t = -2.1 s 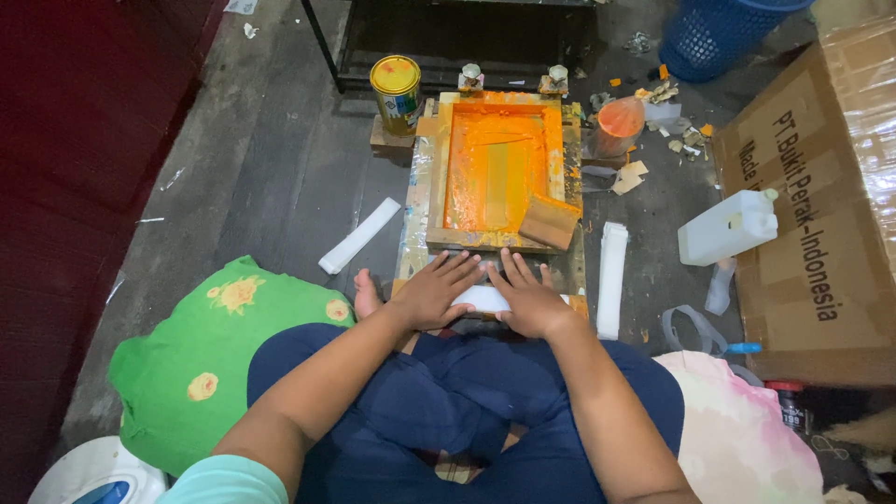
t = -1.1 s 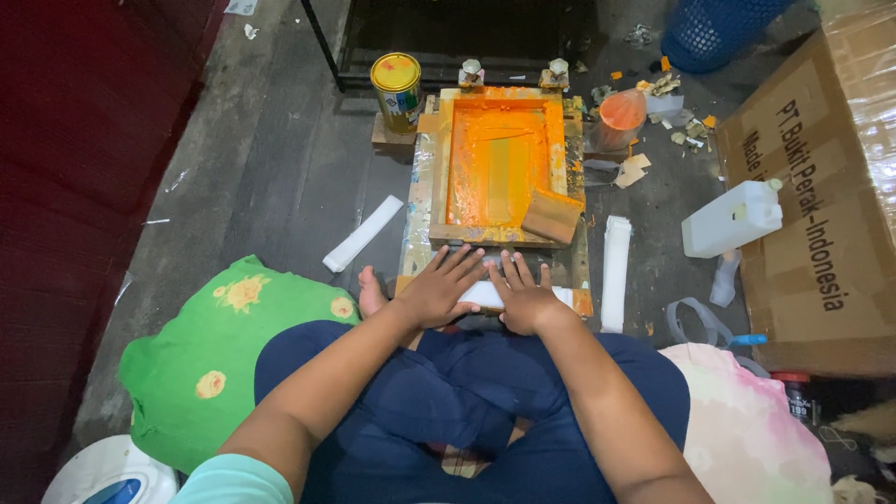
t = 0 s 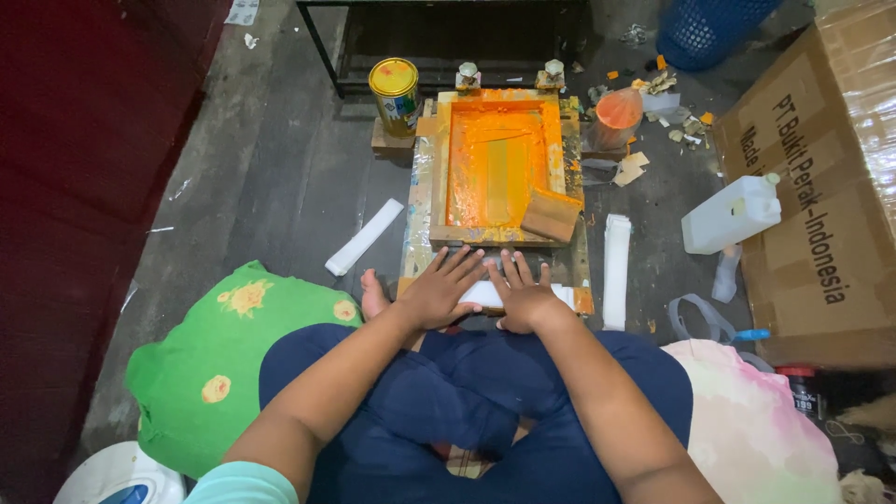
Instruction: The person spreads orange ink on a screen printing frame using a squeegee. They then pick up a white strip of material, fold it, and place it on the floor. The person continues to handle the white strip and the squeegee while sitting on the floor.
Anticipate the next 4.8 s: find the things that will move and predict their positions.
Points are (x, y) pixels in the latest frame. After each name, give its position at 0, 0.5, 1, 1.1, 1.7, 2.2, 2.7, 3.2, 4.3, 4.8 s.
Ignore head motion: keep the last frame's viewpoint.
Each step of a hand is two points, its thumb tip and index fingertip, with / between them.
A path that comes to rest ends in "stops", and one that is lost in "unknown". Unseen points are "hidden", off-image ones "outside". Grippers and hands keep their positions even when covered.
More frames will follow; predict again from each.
left hand: (483, 309)/(488, 265) (478, 312)/(478, 274) (468, 307)/(473, 279) (467, 305)/(473, 279) (465, 305)/(471, 279) (464, 305)/(469, 280) (462, 303)/(467, 275) stops
right hand: (500, 324)/(492, 266) (504, 312)/(492, 265) (508, 306)/(496, 274) (507, 306)/(495, 275) (506, 308)/(497, 279) (505, 308)/(497, 283) (501, 302)/(497, 280) stops

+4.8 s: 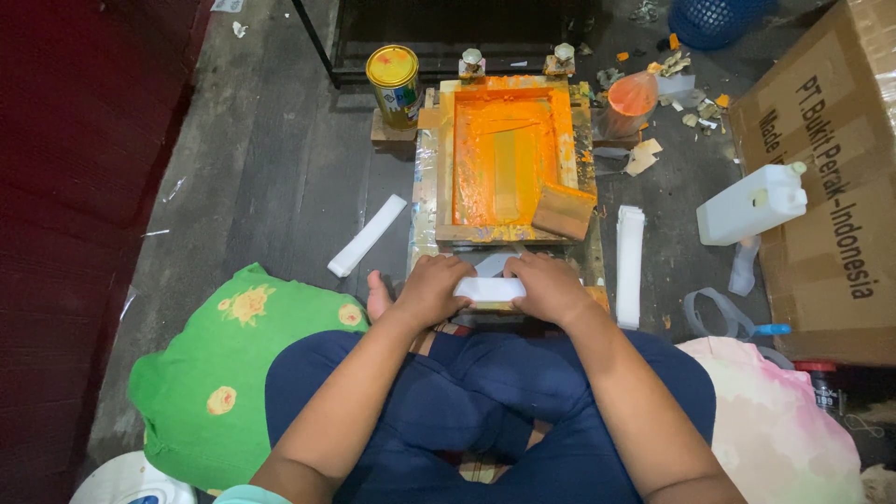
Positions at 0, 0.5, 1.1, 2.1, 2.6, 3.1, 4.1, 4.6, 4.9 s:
left hand: (469, 304)/(471, 277) (468, 305)/(469, 278) (469, 304)/(467, 279) (467, 304)/(467, 276) (466, 302)/(463, 280) (467, 302)/(461, 290) stops
right hand: (514, 303)/(511, 280) (514, 304)/(512, 282) (514, 304)/(512, 282) (515, 304)/(513, 282) (517, 302)/(511, 281) (512, 296)/(517, 295) (516, 307)/(516, 299) (517, 318)/(520, 310) (528, 302)/(523, 299)

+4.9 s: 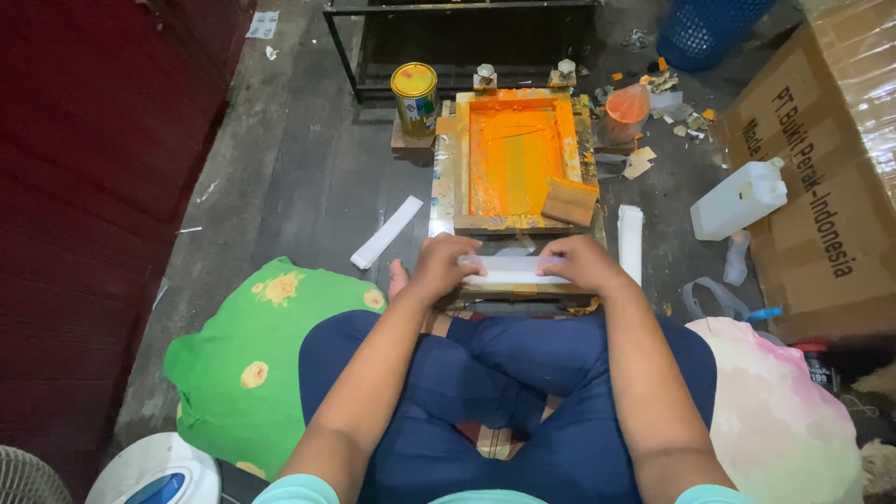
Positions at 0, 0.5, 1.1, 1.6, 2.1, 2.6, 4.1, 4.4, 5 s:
translucent white strip: (512, 265) (511, 203) (507, 201) (512, 204) (523, 204) (555, 219) (511, 206) (499, 205) (496, 203)
left hand: (484, 273)/(477, 265) (451, 198)/(461, 206) (445, 199)/(454, 205) (454, 204)/(455, 206) (454, 204)/(462, 203) (491, 218)/(497, 221) (454, 208)/(459, 212) (440, 206)/(445, 210) (433, 202)/(438, 206)
right hand: (541, 269)/(536, 266) (569, 207)/(575, 196) (567, 197)/(564, 191) (574, 197)/(570, 189) (568, 204)/(561, 208) (524, 217)/(520, 221) (552, 203)/(552, 211) (554, 206)/(550, 202) (557, 207)/(553, 201)

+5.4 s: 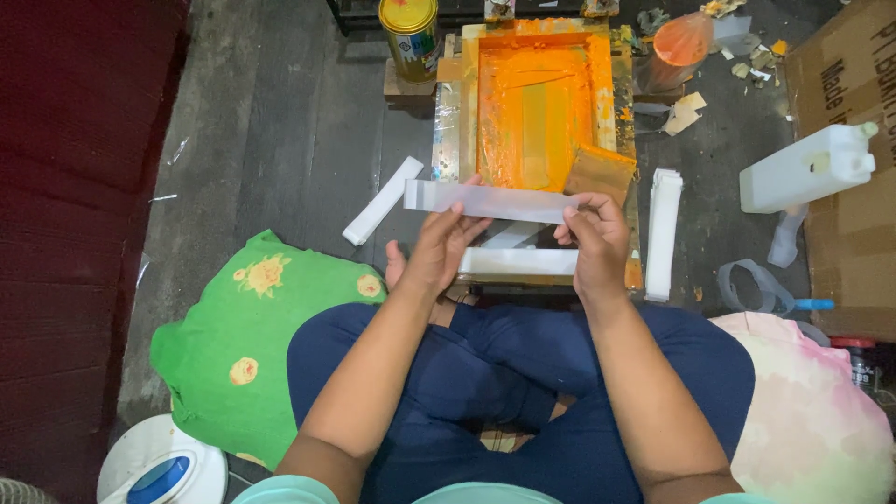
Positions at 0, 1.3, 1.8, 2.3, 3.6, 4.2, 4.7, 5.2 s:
translucent white strip: (494, 202) (498, 227) (471, 217) (491, 212) (533, 205) (539, 200) (535, 203) (531, 201)
left hand: (461, 204)/(475, 178) (503, 217)/(525, 212) (479, 198)/(507, 196) (462, 195)/(492, 190) (467, 197)/(475, 192) (461, 202)/(464, 193) (460, 205)/(462, 198) (456, 205)/(458, 197)
right hand: (570, 208)/(571, 199) (517, 237)/(524, 240) (537, 224)/(543, 225) (563, 213)/(567, 217) (610, 204)/(615, 199) (618, 205)/(625, 202) (609, 205)/(619, 201) (599, 210)/(607, 200)

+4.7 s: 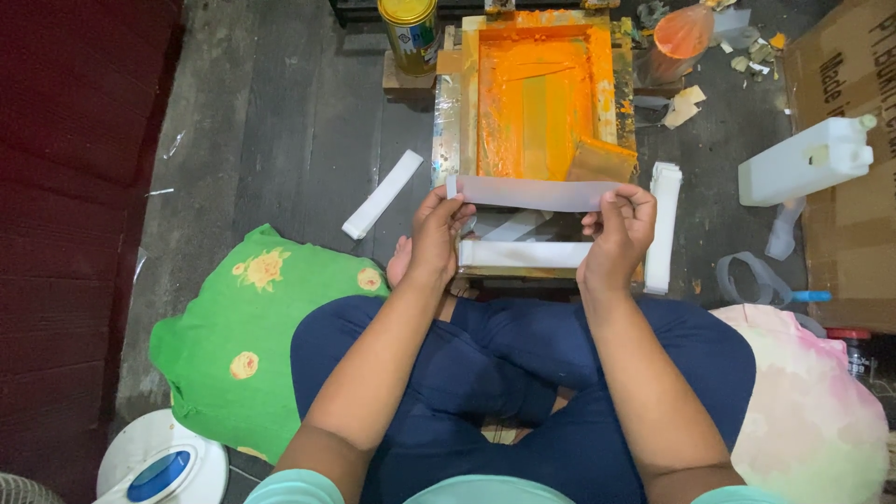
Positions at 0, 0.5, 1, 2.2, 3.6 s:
translucent white strip: (536, 195) (532, 193) (527, 192) (533, 192) (578, 212)
left hand: (461, 198)/(463, 190) (457, 198)/(459, 190) (452, 198)/(456, 188) (457, 201)/(459, 173) (492, 213)/(501, 188)
right hand: (611, 197)/(621, 192) (601, 202)/(608, 191) (600, 204)/(601, 203) (602, 214)/(610, 195) (569, 198)/(561, 184)

